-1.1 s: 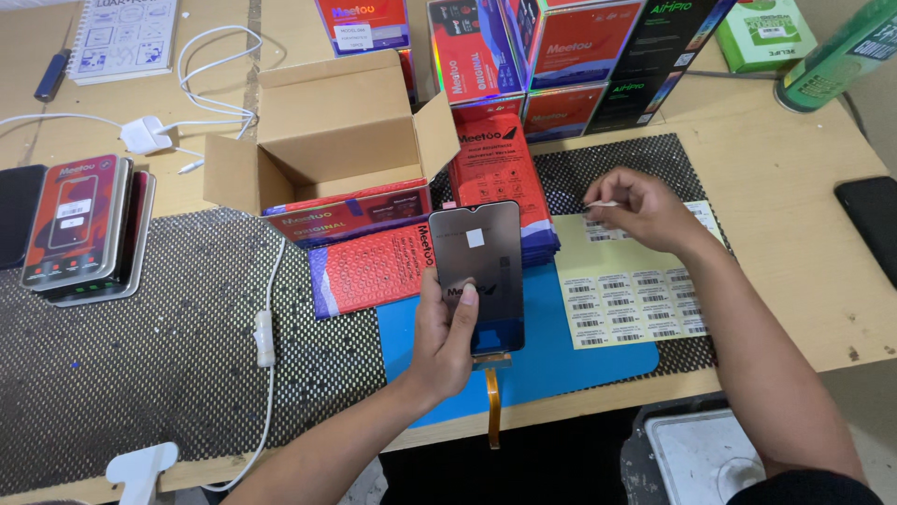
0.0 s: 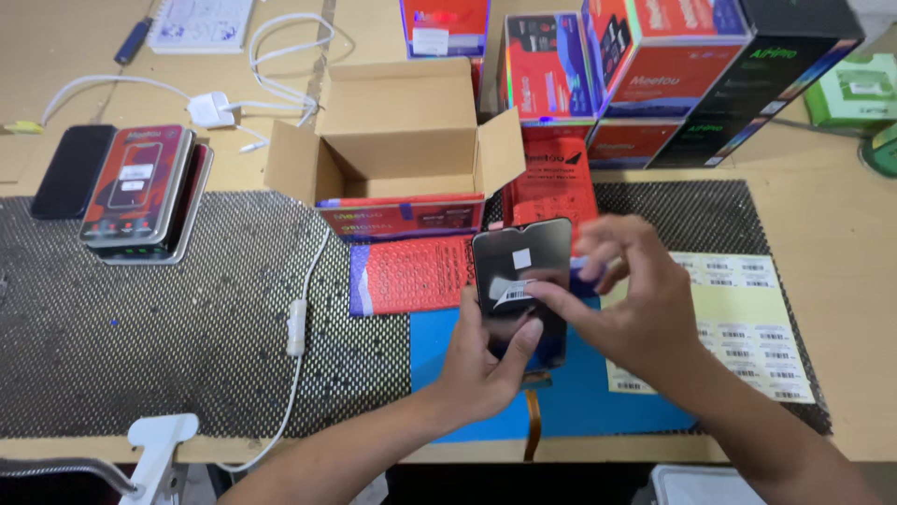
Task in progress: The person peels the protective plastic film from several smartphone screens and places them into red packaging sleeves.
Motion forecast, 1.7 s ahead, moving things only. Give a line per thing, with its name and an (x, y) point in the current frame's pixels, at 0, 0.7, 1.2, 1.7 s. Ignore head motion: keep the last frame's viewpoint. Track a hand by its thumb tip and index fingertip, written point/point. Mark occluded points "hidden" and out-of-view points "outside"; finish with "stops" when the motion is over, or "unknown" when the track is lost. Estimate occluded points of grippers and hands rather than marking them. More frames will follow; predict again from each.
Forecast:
smartphone screen with orange flex cable: (523, 297) (539, 331) (550, 320) (621, 258)
small white barcode sticker: (510, 292) (532, 315) (536, 302) (622, 238)
left hand: (534, 324)/(516, 288) (507, 299)/(528, 332) (536, 304)/(548, 285) (491, 296)/(462, 228)
right hand: (533, 291)/(579, 240) (552, 300)/(534, 292) (558, 303)/(563, 237) (643, 237)/(692, 180)

